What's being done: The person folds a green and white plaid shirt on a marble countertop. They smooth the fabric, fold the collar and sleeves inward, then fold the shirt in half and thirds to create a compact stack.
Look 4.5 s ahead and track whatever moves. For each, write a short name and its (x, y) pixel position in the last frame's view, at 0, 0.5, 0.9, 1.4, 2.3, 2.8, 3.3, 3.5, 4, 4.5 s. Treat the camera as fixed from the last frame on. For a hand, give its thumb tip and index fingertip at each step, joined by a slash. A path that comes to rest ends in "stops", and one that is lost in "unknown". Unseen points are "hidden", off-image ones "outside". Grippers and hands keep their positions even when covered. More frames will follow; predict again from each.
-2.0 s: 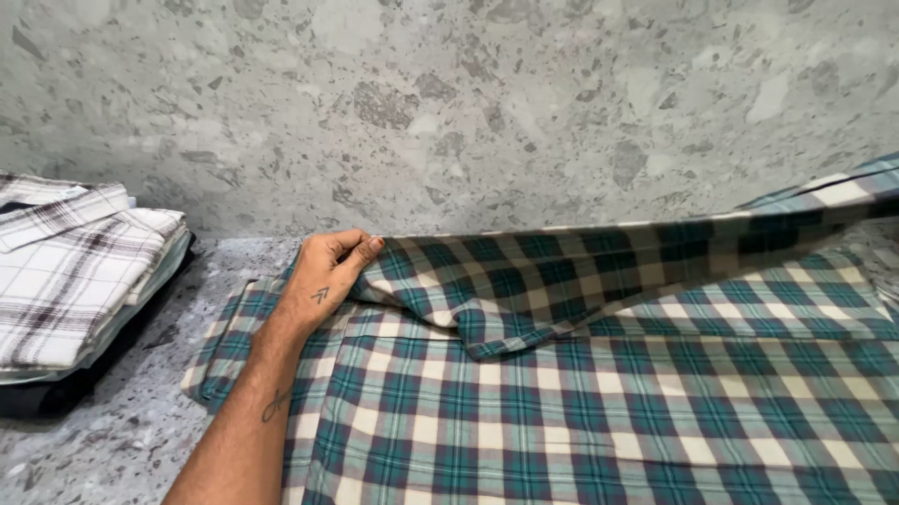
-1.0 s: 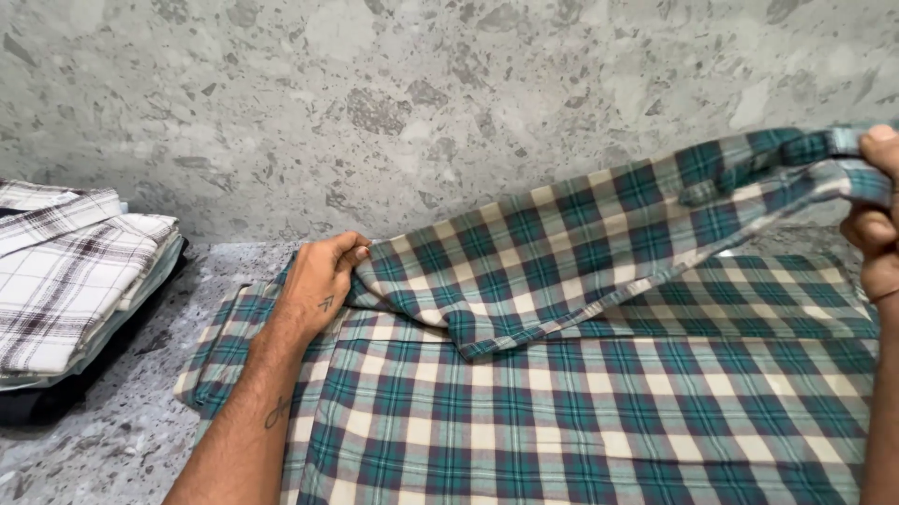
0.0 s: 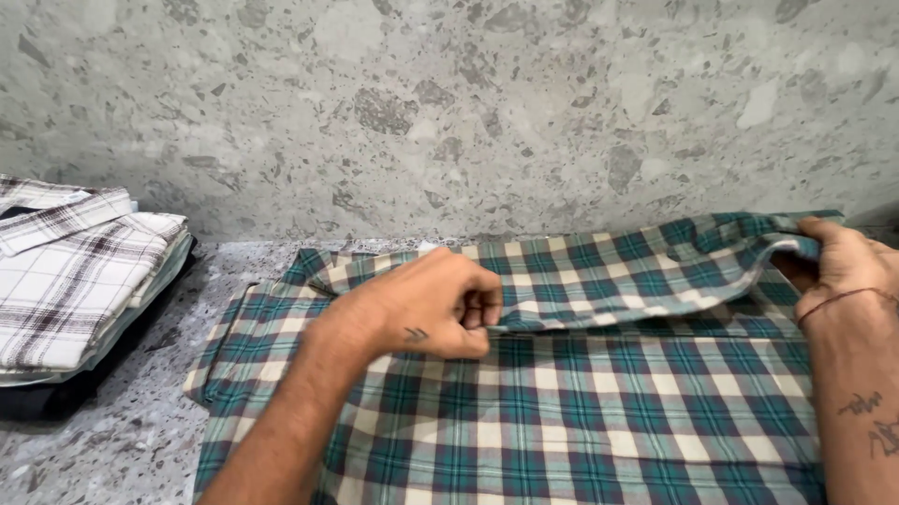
left hand: (471, 340)/(470, 330) (467, 303)/(468, 300) (382, 257)/(377, 257) (377, 255)/(374, 251) (385, 243)/(379, 252) (396, 245)/(380, 233) (495, 338)/(438, 272) (496, 351)/(434, 273) (505, 312)/(451, 266) (529, 348)/(466, 263)
right hand: (807, 220)/(808, 223) (789, 248)/(819, 235) (805, 262)/(835, 246) (802, 278)/(836, 264) (818, 280)/(836, 265) (812, 284)/(832, 273) (828, 288)/(841, 270) (829, 293)/(840, 274) (873, 276)/(868, 261) (618, 260)/(613, 244)

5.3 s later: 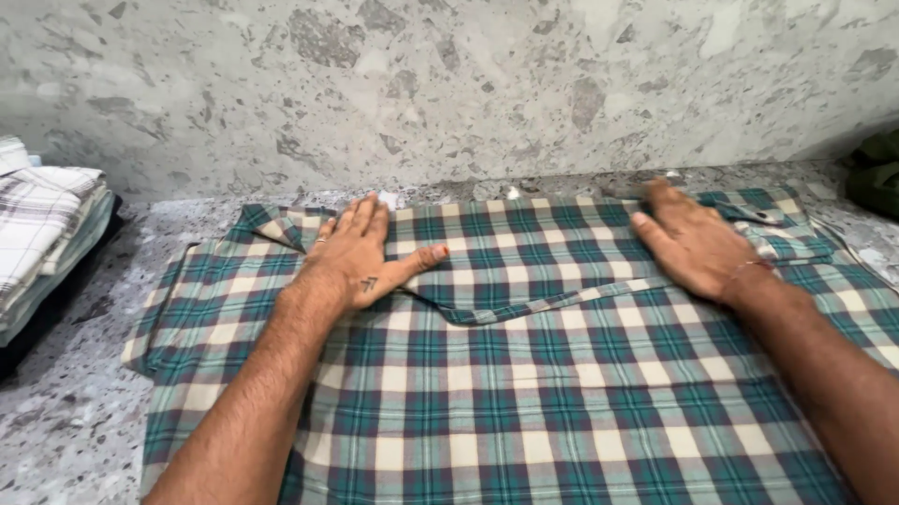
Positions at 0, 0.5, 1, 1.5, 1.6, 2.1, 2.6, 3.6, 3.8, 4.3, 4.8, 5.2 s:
green and white plaid shirt: (501, 330) (506, 330) (505, 301) (512, 289) (511, 288) (508, 291) (510, 289) (489, 289) (488, 289) (500, 294) (507, 286) (496, 287)
left hand: (439, 254)/(381, 204) (438, 245)/(387, 238) (461, 230)/(391, 199) (455, 217)/(392, 194) (443, 212)/(389, 201) (399, 216)/(352, 190) (349, 218)/(309, 190) (309, 211)/(312, 201) (306, 209)/(312, 200) (431, 232)/(366, 196) (407, 216)/(369, 220) (460, 241)/(407, 190)
right hand: (638, 220)/(651, 192) (637, 230)/(655, 186) (612, 219)/(660, 188) (607, 207)/(655, 176) (608, 206)/(654, 175) (609, 212)/(650, 178) (610, 209)/(639, 180) (434, 280)/(441, 267) (435, 283)/(445, 271) (499, 233)/(518, 197) (588, 207)/(606, 181) (505, 228)/(513, 192)

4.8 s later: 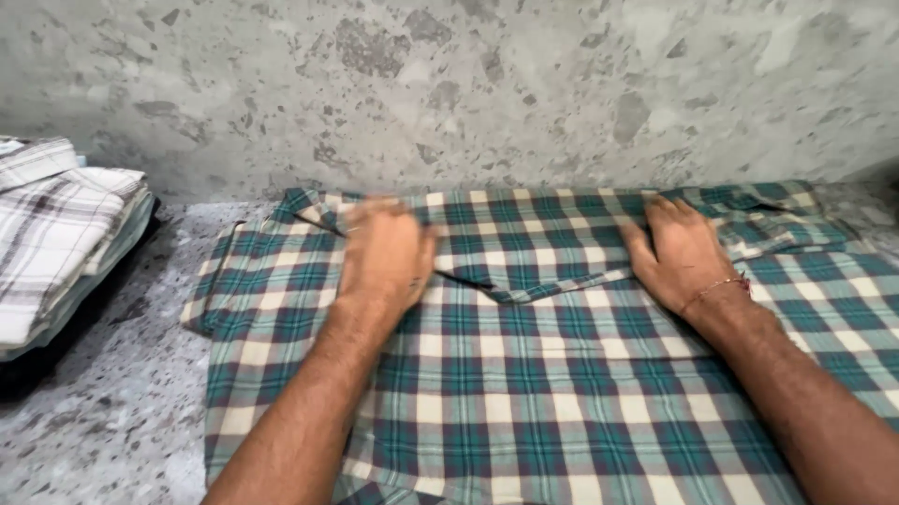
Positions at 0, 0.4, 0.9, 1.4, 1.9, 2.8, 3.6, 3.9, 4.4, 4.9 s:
green and white plaid shirt: (545, 306) (536, 307) (538, 308) (561, 317) (540, 315) (571, 350) (581, 366) (576, 368) (577, 374) (600, 384)
left hand: (445, 232)/(404, 234) (501, 258)/(444, 205) (498, 251)/(437, 204) (474, 236)/(443, 215) (458, 264)/(454, 249) (521, 422)/(441, 333) outside/(597, 466) outside outside outside/(475, 480)
right hand: (631, 227)/(647, 201) (548, 247)/(553, 209) (716, 226)/(734, 190) (615, 299)/(612, 244) (803, 308)/(830, 264) (782, 394)/(788, 317) outside/(648, 413) outside/(652, 431) outside/(675, 435) outside/(873, 432)

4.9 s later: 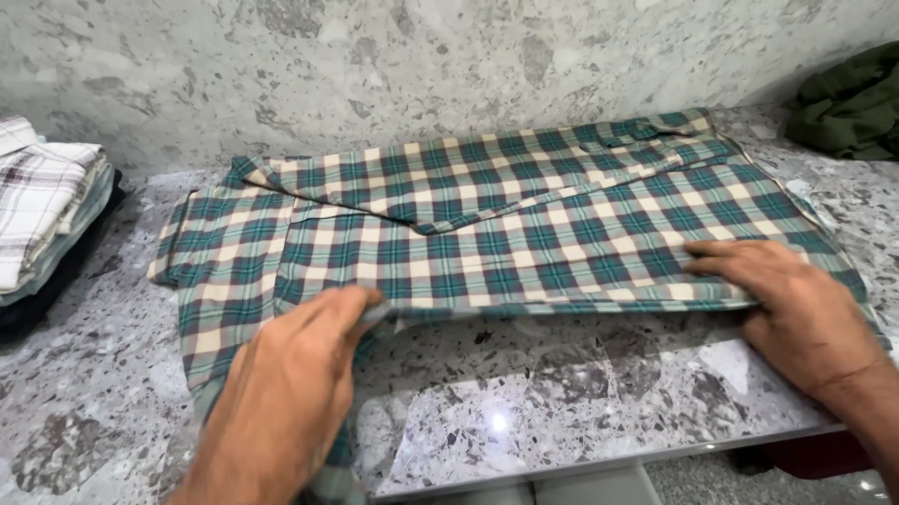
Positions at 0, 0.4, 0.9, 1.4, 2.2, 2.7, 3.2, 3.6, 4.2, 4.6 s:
green and white plaid shirt: (471, 243) (477, 241) (475, 216) (466, 214) (460, 199) (461, 205) (459, 207) (459, 196) (458, 209) (459, 204)
left hand: (348, 345)/(366, 303) (371, 299)/(373, 264) (379, 195)/(378, 181) (383, 212)/(373, 195) (483, 248)/(485, 211) (496, 243)/(489, 206) (498, 247)/(491, 206) (491, 252)/(484, 204) (504, 259)/(491, 211) (506, 264)/(490, 211)
right hand: (756, 318)/(687, 265) (809, 254)/(779, 230) (792, 184)/(792, 191) (735, 179)/(763, 186) (500, 244)/(505, 205) (660, 205)/(656, 170) (696, 196)/(710, 165) (489, 236)/(493, 194) (730, 198)/(739, 166) (649, 192)/(661, 157)

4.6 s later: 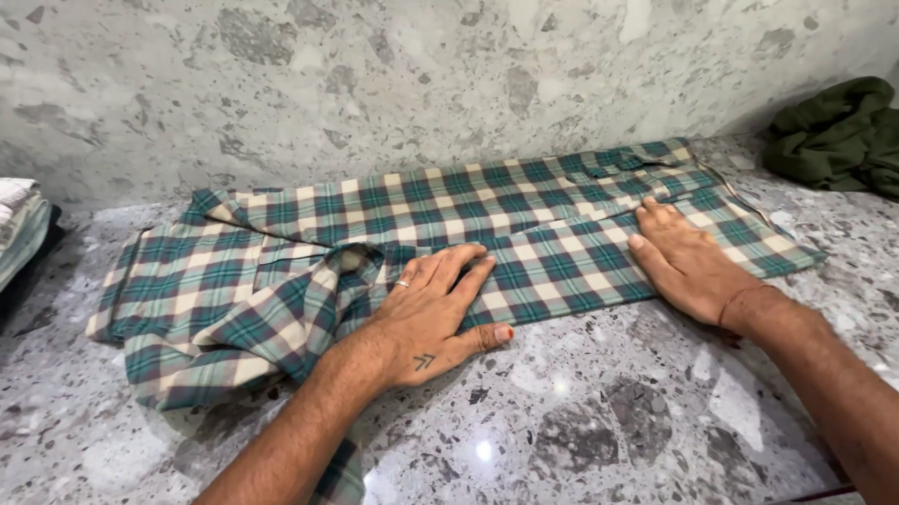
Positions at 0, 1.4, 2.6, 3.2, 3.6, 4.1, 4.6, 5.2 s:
green and white plaid shirt: (447, 250) (412, 256) (430, 250) (415, 250) (421, 255) (433, 246) (424, 246) (415, 256)
left hand: (504, 326)/(481, 259) (217, 275)/(236, 262) (162, 373)/(148, 335) (279, 275)/(248, 248) (273, 248)/(251, 233) (269, 232)/(246, 229) (376, 345)/(321, 329) (370, 222)/(386, 257)
right hand: (645, 235)/(654, 196) (345, 268)/(335, 282) (362, 260)/(347, 261) (357, 296)/(319, 254) (341, 281)/(336, 272) (377, 290)/(374, 239) (403, 271)/(397, 226) (374, 282)/(409, 270)

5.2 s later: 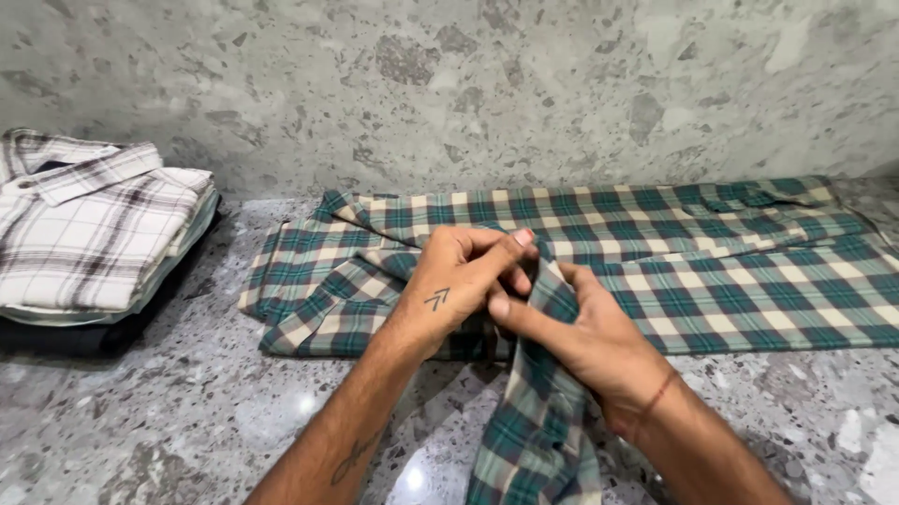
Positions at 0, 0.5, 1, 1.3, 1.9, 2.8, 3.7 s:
green and white plaid shirt: (555, 269) (558, 276) (557, 274) (553, 273) (543, 269) (544, 275) (532, 280)
left hand: (521, 232)/(526, 267) (517, 260)/(508, 261) (527, 266)/(515, 260) (524, 270)/(515, 265) (518, 269)/(507, 263) (520, 275)/(511, 267) (477, 305)/(455, 253)
right hand: (515, 288)/(537, 282) (678, 340)/(669, 274) (761, 377)/(820, 313) (838, 453)/(834, 374) (792, 333)/(792, 257) (895, 314)/(868, 277) (853, 264)/(874, 248)

